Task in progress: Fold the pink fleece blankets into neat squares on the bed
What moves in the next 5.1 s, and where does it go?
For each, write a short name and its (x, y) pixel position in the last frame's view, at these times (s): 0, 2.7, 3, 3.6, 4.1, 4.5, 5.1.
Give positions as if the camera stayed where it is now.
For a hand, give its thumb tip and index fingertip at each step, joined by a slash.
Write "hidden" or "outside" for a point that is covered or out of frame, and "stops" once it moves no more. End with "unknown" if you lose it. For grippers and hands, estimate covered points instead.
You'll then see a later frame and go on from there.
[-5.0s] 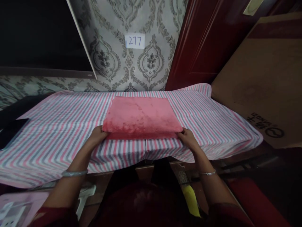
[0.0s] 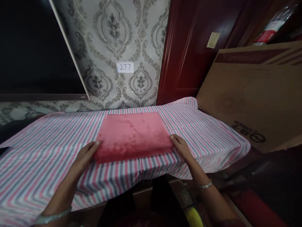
left hand: (100, 142)/(98, 150) (112, 126)/(108, 126) unknown
right hand: (169, 136)/(170, 141) (158, 120)/(159, 123) (160, 121)/(162, 126) (168, 141)/(169, 144) (170, 146)/(171, 142) (175, 140)/(173, 137) (143, 146)/(140, 136)

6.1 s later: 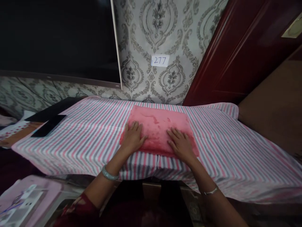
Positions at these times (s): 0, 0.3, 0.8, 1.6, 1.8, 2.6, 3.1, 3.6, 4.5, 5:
left hand: (146, 135)/(142, 125) (141, 135)/(136, 125) (141, 134)/(138, 126) (143, 142)/(143, 133) (142, 142)/(143, 132) (142, 140)/(143, 131) (166, 151)/(169, 138) (165, 152)/(169, 140) (150, 130)/(153, 123) (147, 116)/(148, 112)
right hand: (169, 140)/(167, 132) (178, 141)/(176, 133) (177, 140)/(175, 132) (147, 120)/(145, 114) (152, 116)/(152, 111) (153, 118)/(153, 112) (165, 122)/(163, 115) (172, 119)/(172, 113) (138, 142)/(135, 130) (138, 142)/(134, 130)

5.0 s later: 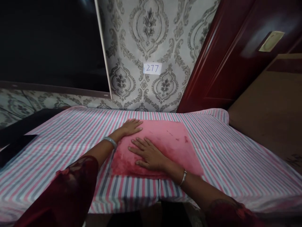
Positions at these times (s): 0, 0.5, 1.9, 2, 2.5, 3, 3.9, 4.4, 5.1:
left hand: (142, 129)/(143, 123) (141, 127)/(140, 121) (163, 168)/(165, 151) (162, 168)/(165, 151) (161, 168)/(165, 152) (160, 166)/(164, 150) (181, 185)/(189, 165) (185, 186)/(190, 166) (147, 181)/(150, 160)
right hand: (134, 165)/(129, 149) (134, 165)/(129, 149) (151, 140)/(146, 133) (149, 138)/(144, 130) (148, 128)/(146, 123) (151, 128)/(149, 121) (166, 126)/(163, 122) (167, 125)/(167, 120) (128, 131)/(126, 124)

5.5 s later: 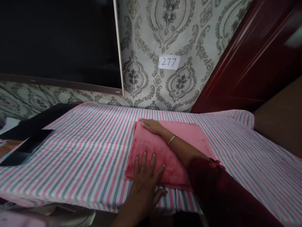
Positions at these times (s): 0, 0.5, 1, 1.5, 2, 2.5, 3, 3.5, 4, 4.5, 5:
left hand: (162, 188)/(165, 165) (160, 185)/(165, 164) (162, 181)/(166, 162) (180, 188)/(183, 167) (179, 185)/(183, 166) (186, 184)/(189, 165) (204, 196)/(208, 173) (205, 198)/(211, 174) (190, 182)/(191, 167) (150, 163)/(146, 148) (147, 163)/(142, 149)
right hand: (141, 124)/(139, 120) (141, 123)/(140, 118) (165, 136)/(160, 127) (162, 131)/(160, 123) (161, 128)/(160, 121) (179, 133)/(175, 124) (179, 130)/(176, 123) (180, 127)/(178, 121) (181, 148)/(176, 136) (179, 161)/(171, 149) (215, 193)/(218, 170)

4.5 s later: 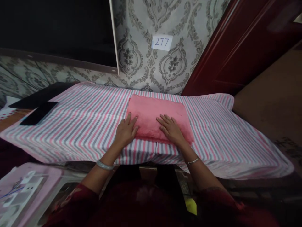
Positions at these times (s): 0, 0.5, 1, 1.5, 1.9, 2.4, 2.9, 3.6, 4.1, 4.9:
folded pink fleece blanket: (158, 118) (158, 118) (158, 118) (157, 119) (159, 119) (160, 117) (172, 83) (151, 94) (149, 122) (140, 118)
left hand: (138, 127)/(136, 118) (135, 125)/(133, 117) (131, 122)/(127, 115) (140, 127)/(138, 116) (183, 143)/(186, 129) (185, 127)/(187, 123) (181, 26)/(178, 28) (115, 72)/(115, 69) (115, 113)/(116, 115) (114, 112)/(111, 111)
right hand: (160, 126)/(156, 119) (183, 146)/(188, 131) (185, 143)/(188, 129) (186, 142)/(187, 129) (187, 142)/(191, 132) (191, 141)/(192, 134) (177, 133)/(158, 137) (186, 108)/(189, 96) (177, 123)/(175, 119) (169, 117)/(168, 114)

